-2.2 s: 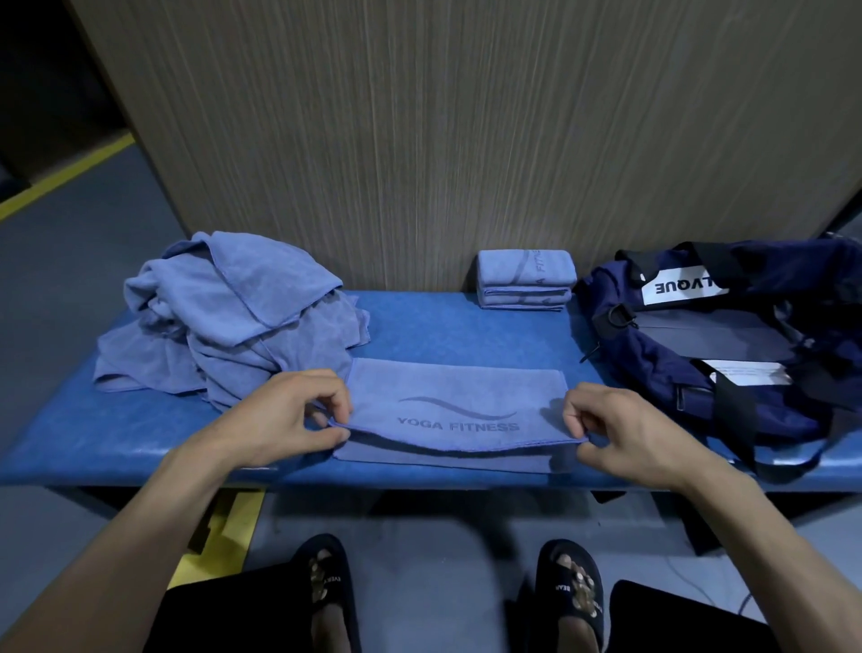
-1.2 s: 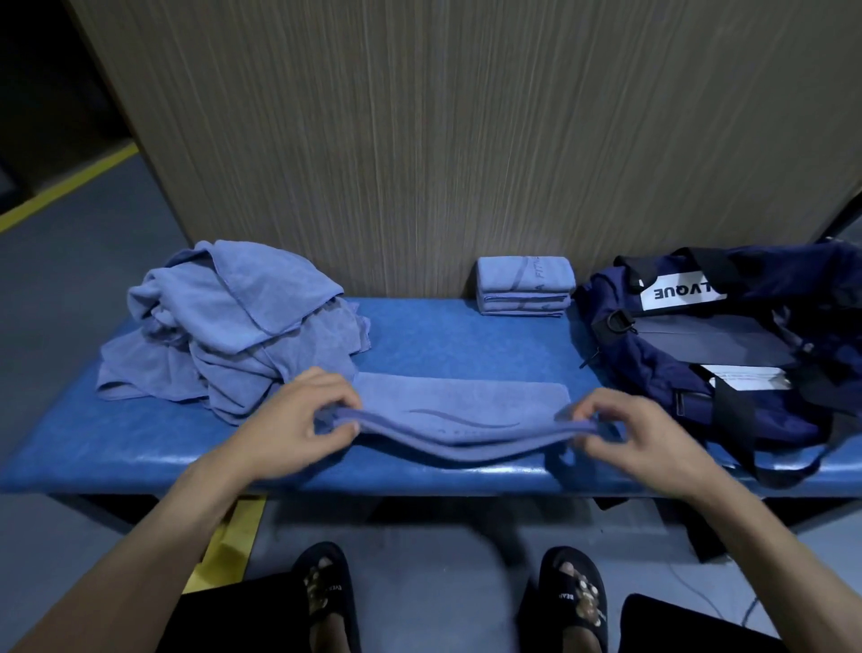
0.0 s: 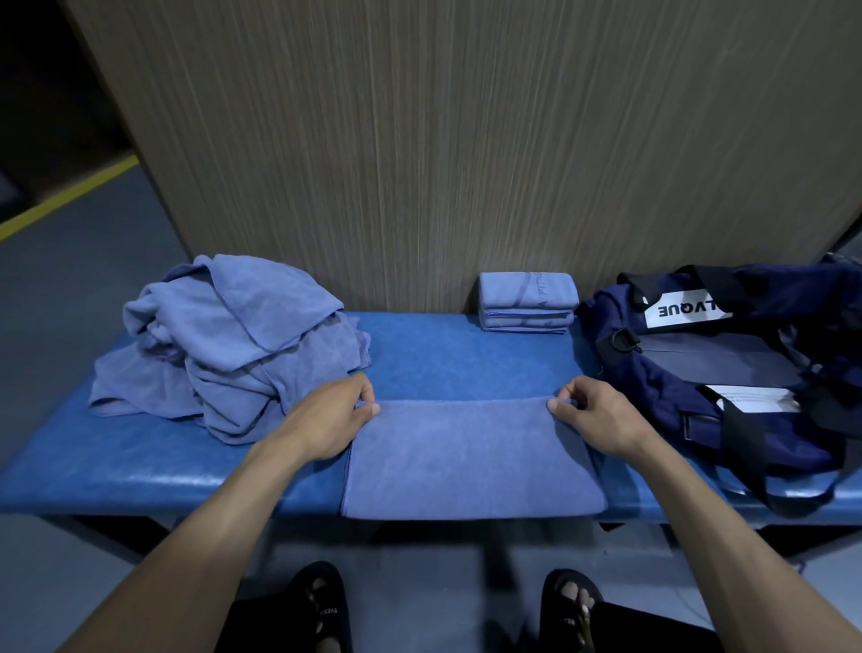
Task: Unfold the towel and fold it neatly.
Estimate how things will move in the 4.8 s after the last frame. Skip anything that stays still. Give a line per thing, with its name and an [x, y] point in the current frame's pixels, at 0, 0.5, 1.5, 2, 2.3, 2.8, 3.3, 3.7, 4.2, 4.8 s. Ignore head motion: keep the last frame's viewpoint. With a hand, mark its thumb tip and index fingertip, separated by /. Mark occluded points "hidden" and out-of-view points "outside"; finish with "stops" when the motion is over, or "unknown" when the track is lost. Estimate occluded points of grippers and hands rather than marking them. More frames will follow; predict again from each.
blue yoga fitness towel: [471, 459] [470, 455] [417, 395] [410, 386] [413, 385] [415, 383] [419, 374] [424, 396] stops
left hand: [374, 403]/[364, 409] [369, 405]/[373, 409] [378, 442]/[363, 466] [373, 446]/[345, 471] [403, 480]/[403, 443] [409, 479]/[402, 443] [385, 456]/[404, 437] [392, 484]/[411, 464] [393, 465]/[387, 459] [396, 418]/[352, 445]
right hand: [551, 403]/[566, 412] [544, 404]/[569, 415] [388, 335]/[390, 318] [452, 468]/[441, 414] [449, 472]/[445, 434] [458, 462]/[441, 443] [482, 438]/[456, 412] [486, 482]/[458, 454] [478, 452]/[483, 466] [486, 415]/[513, 445]

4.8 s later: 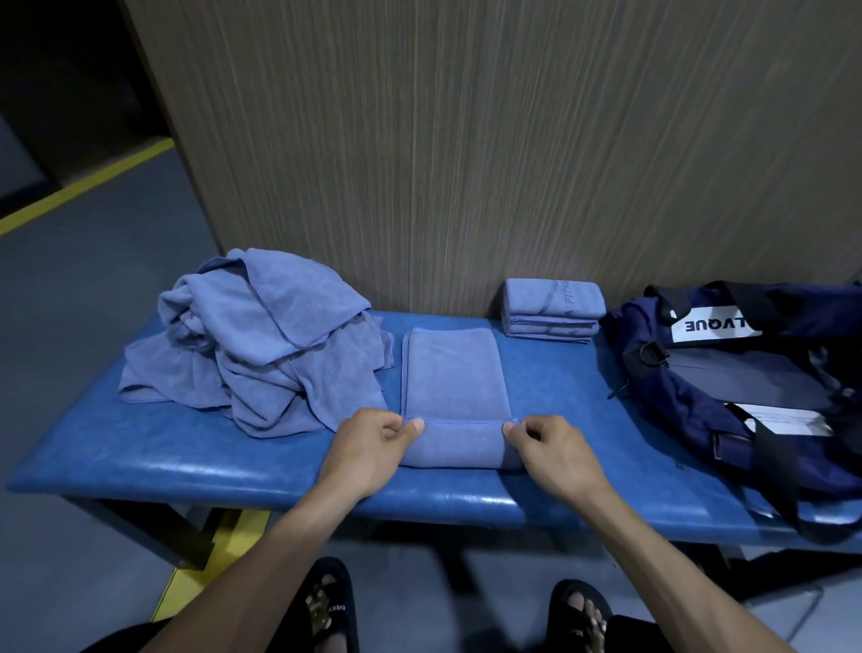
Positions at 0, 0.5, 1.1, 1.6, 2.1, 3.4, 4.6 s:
blue yoga fitness towel: [455, 401] [455, 402] [455, 399] [454, 398] [459, 405] [452, 418] [454, 419]
left hand: [421, 420]/[379, 445] [424, 420]/[412, 436] [414, 433]/[434, 424] [428, 461]/[434, 423] [440, 453]/[435, 435] [425, 419]/[405, 426] [408, 391]/[413, 381]
right hand: [511, 422]/[538, 454] [502, 428]/[501, 427] [501, 426]/[506, 427] [488, 468]/[491, 446] [516, 449]/[504, 439] [504, 411]/[514, 408] [503, 410]/[512, 407]

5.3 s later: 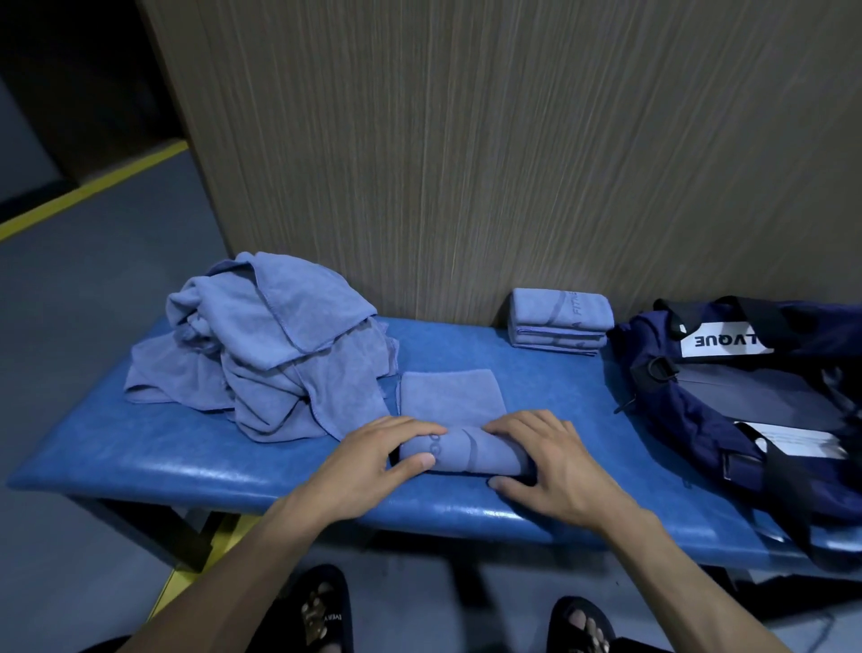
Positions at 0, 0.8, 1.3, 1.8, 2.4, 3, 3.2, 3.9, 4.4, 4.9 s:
blue yoga fitness towel: [457, 431] [470, 435] [467, 428] [474, 426] [473, 440] [457, 423] [439, 412] [480, 409] [526, 337] [577, 288]
left hand: [435, 454]/[446, 427] [430, 405]/[403, 436] [420, 391]/[407, 407] [476, 440]/[464, 386] [428, 457]/[466, 405] [446, 409]/[446, 411] [459, 382]/[448, 381] [499, 380]/[478, 381] [488, 338]/[487, 344] [533, 296]/[519, 288]
right hand: [492, 482]/[486, 437] [518, 417]/[534, 443] [511, 391]/[520, 423] [510, 392]/[524, 412] [478, 398]/[482, 405] [471, 399]/[499, 433] [453, 404]/[474, 435] [505, 358]/[504, 364] [565, 326]/[552, 332] [614, 294]/[610, 289]

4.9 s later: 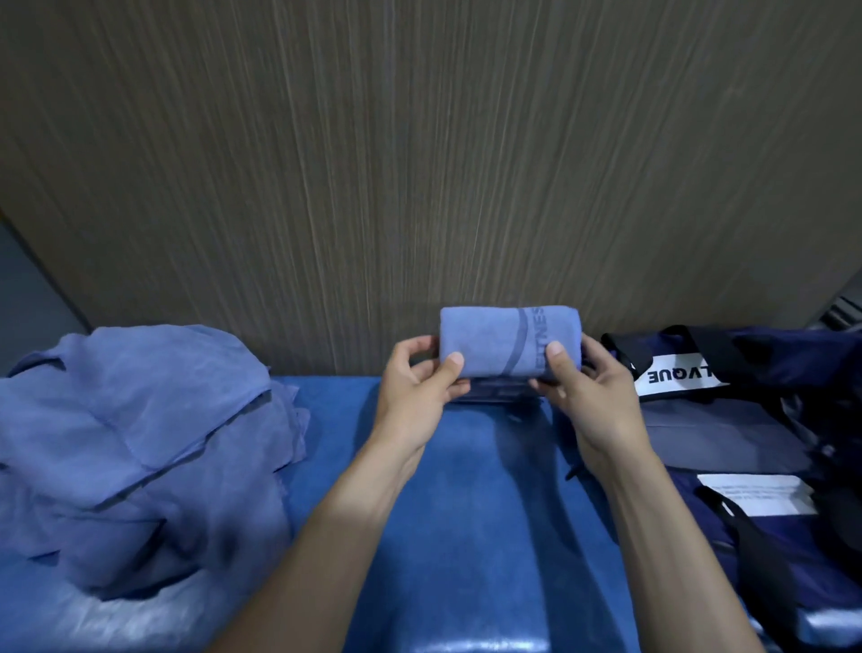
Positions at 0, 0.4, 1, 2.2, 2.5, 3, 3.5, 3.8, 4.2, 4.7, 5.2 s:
blue yoga fitness towel: [509, 342] [512, 340] [500, 334] [492, 338] [511, 335] stops
blue yoga fitness towel: [135, 404] [135, 404] [135, 404] [135, 404] [135, 404] [135, 404] [135, 404] [135, 404] [86, 405] [161, 374] [304, 366]
left hand: [457, 356]/[441, 344] [469, 342]/[456, 340] [462, 324]/[449, 336] [439, 356]/[452, 325] [364, 365]/[380, 338] [110, 409]/[87, 384] [110, 371]/[108, 371] [95, 439]/[123, 385] [149, 403]/[155, 414] [145, 445]/[97, 413] [118, 437]/[121, 371]
right hand: [551, 346]/[548, 337] [558, 329]/[552, 322] [549, 331]/[541, 351] [500, 356]/[495, 321] [448, 368]/[442, 333] [305, 476]/[301, 461] [243, 508]/[249, 440] [225, 522]/[238, 450] [193, 505]/[237, 391] [277, 382]/[237, 379] [362, 253]/[306, 284]

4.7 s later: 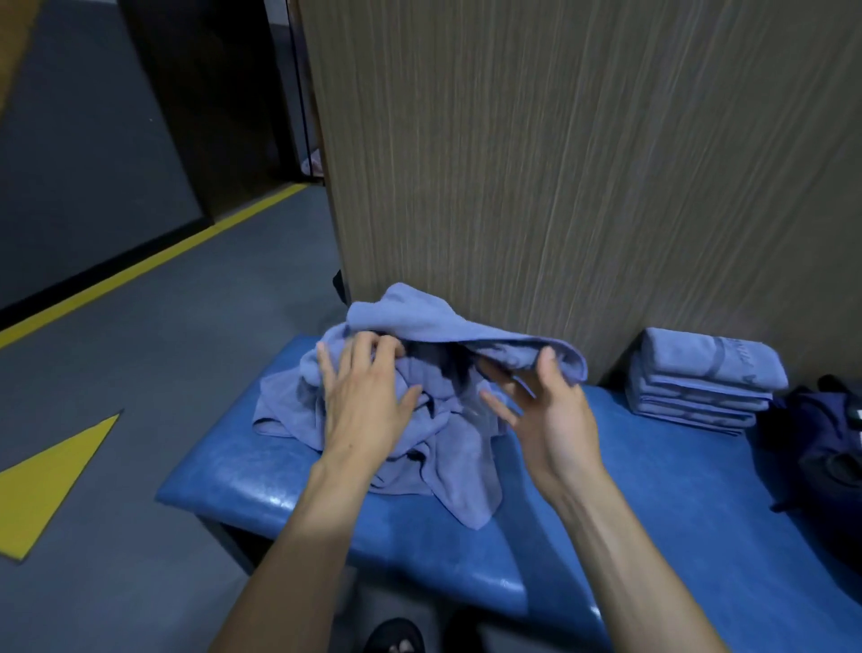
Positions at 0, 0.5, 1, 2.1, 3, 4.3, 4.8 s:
blue yoga fitness towel: [451, 334] [609, 334] [675, 384] [713, 269] [775, 4] [591, 541] [563, 528]
left hand: [420, 386]/[397, 356] [407, 376]/[413, 330] [715, 405]/[674, 406] unknown
right hand: [542, 353]/[507, 346] [688, 252]/[663, 267] [850, 228]/[794, 227] unknown

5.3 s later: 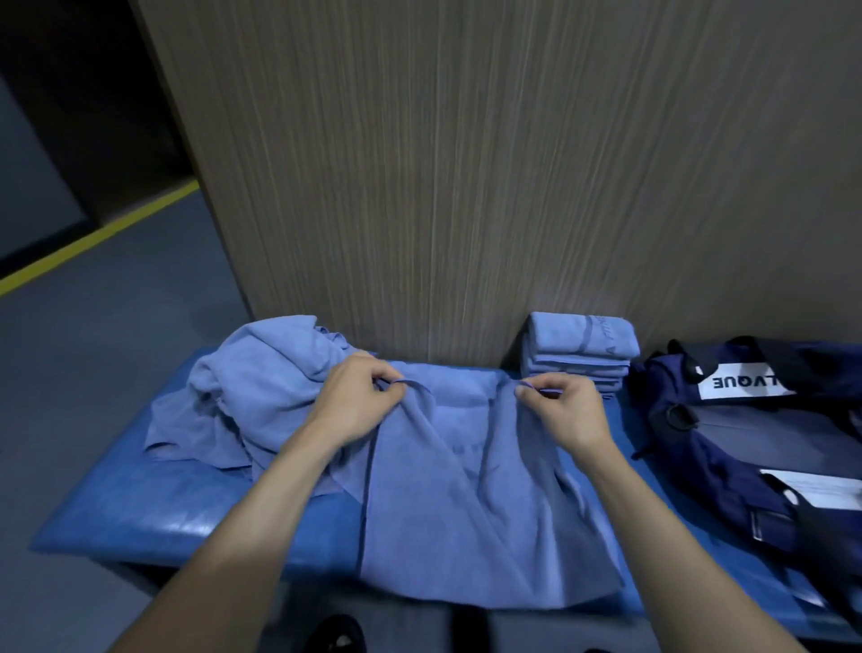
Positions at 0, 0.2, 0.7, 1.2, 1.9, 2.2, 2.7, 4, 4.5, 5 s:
blue yoga fitness towel: [474, 487] [471, 482] [488, 489] [491, 528] [466, 522] [483, 531] [461, 541] [518, 546] [509, 495] [507, 488]
left hand: [394, 389]/[399, 400] [369, 380]/[372, 377] [321, 375]/[317, 380] [282, 359]/[273, 353] [256, 357]/[265, 363] [283, 375]/[293, 368] [309, 374]/[332, 357] [376, 564]/[384, 562] [414, 433]/[421, 435] [402, 423]/[413, 427]
right hand: [519, 391]/[519, 394] [568, 374]/[575, 371] [710, 379]/[705, 365] [808, 384]/[793, 363] [747, 402]/[733, 369] [742, 400]/[728, 398] [699, 519]/[702, 507] [657, 599]/[670, 599] [607, 456]/[614, 473] [613, 450]/[612, 459]

